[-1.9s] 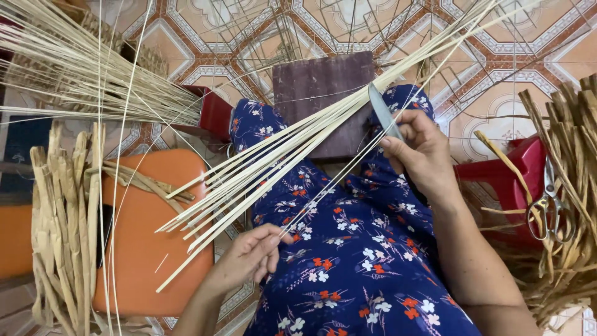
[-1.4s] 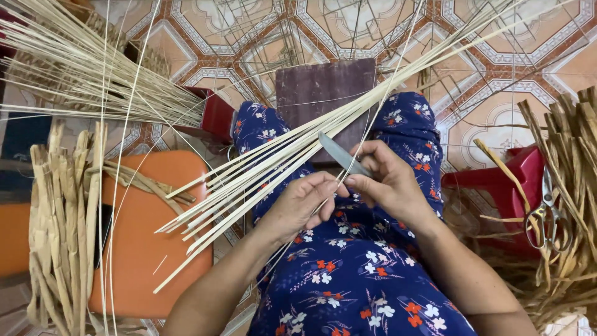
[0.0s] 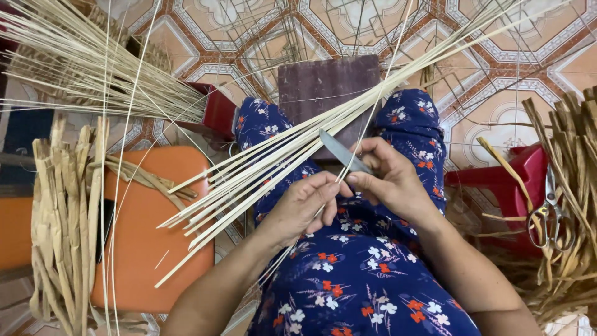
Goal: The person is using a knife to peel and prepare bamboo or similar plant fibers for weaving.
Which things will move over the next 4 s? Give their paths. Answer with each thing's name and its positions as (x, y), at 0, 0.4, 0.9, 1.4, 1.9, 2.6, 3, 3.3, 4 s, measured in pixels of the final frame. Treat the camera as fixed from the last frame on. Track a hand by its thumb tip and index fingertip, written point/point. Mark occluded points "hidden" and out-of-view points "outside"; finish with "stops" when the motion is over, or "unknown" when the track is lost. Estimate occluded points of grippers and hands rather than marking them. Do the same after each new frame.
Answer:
knife with black handle: (362, 169) (363, 164) (370, 159) (362, 174) (388, 148) (385, 150) (406, 134) (421, 124) (479, 98)
thin split bamboo strip: (353, 161) (348, 167) (355, 164) (353, 166) (363, 164) (361, 165) (370, 159) (373, 161) (374, 171)
left hand: (335, 185)/(348, 195) (314, 216)/(325, 225) (290, 239)/(303, 244) (335, 188)/(348, 200) (305, 231)/(318, 238) (315, 215)/(332, 218) (311, 223)/(325, 231) (292, 244)/(306, 251) (255, 270)/(267, 277)
right hand: (351, 175)/(350, 154) (356, 171)/(355, 152) (364, 166)/(365, 146) (354, 183)/(354, 160) (380, 157)/(382, 136) (374, 158)/(376, 137) (395, 140)/(398, 119) (411, 129)/(416, 106) (470, 96)/(479, 75)

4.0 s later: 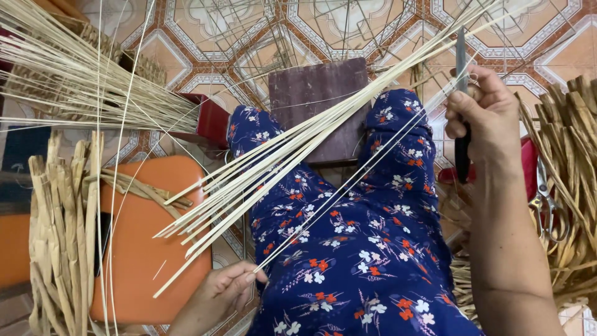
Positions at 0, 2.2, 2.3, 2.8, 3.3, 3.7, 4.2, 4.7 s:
knife with black handle: (462, 93) hidden (307, 76) (324, 115) (352, 167) (357, 184) (359, 185) (354, 173)
thin split bamboo strip: (364, 170) (94, 195) (100, 194) (92, 192) hidden hidden hidden hidden
long pale bamboo strip: hidden hidden hidden hidden hidden hidden (285, 71) (322, 108)
left hand: (251, 275)/(263, 281) (78, 195)/(78, 193) (90, 200)/(89, 198) (101, 192)/(83, 185) (165, 149)/(160, 139) (269, 138)/(265, 135) (243, 112)/(247, 110) (293, 150)/(299, 140)

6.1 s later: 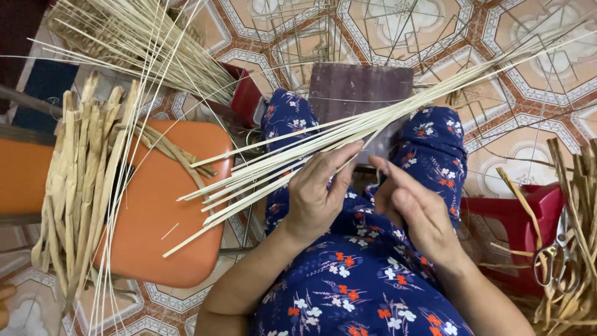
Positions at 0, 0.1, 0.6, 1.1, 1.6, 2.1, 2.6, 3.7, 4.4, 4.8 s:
knife with black handle: (377, 202) (375, 204) (365, 211) (365, 211) (364, 203) (363, 203) (356, 198) (367, 171) (359, 186) (364, 171)
long pale bamboo strip: (371, 140) (373, 139) (372, 141) (372, 141) (371, 141) (357, 159) (355, 157) (367, 151) (359, 157) (362, 154)
left hand: (353, 161)/(357, 142) (354, 163)/(358, 143) (364, 188)/(365, 157) (359, 187)/(368, 160) (372, 186)/(370, 161) (335, 198)/(324, 179) (311, 208)/(306, 203) (262, 246)/(264, 237) (310, 208)/(314, 224) (273, 249)/(275, 263)
right hand: (402, 189)/(379, 162) (386, 211)/(374, 167) (365, 219)/(354, 179) (365, 219)/(356, 181) (367, 211)/(359, 183) (359, 209)/(361, 182) (348, 207)/(339, 184) (363, 172)/(357, 155) (350, 191)/(345, 167) (359, 174)/(354, 150)

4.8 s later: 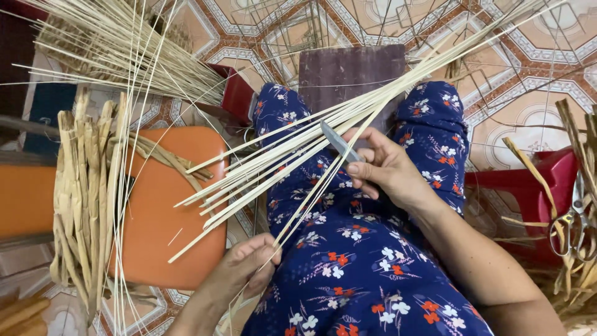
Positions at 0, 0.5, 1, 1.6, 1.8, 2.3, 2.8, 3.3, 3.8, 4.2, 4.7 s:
knife with black handle: (355, 161) (404, 132) (352, 175) (400, 134) (418, 124) (364, 164) (378, 155) (394, 140) (391, 142) (366, 165) (396, 139)
long pale bamboo strip: (352, 144) (380, 143) (353, 148) (379, 143) (384, 145) (357, 150) (364, 154) (368, 155) (365, 155) (355, 159) (368, 156)
left hand: (271, 248)/(275, 262) (252, 275)/(253, 288) (326, 184)/(336, 198) (278, 245)/(281, 262) (250, 264)/(252, 281) (309, 195)/(326, 200) (324, 203)/(331, 215) (292, 239)/(299, 254) (281, 244)/(290, 255) (332, 181)/(339, 197) (309, 221)/(315, 237)
right hand: (350, 165)/(343, 140) (395, 134)/(396, 114) (339, 180)/(338, 158) (391, 139)/(390, 123) (407, 130)/(408, 117) (352, 167)/(350, 150) (365, 159)/(362, 140) (381, 146)/(379, 127) (378, 148)/(375, 131) (352, 171)/(350, 154) (387, 143)/(384, 128)

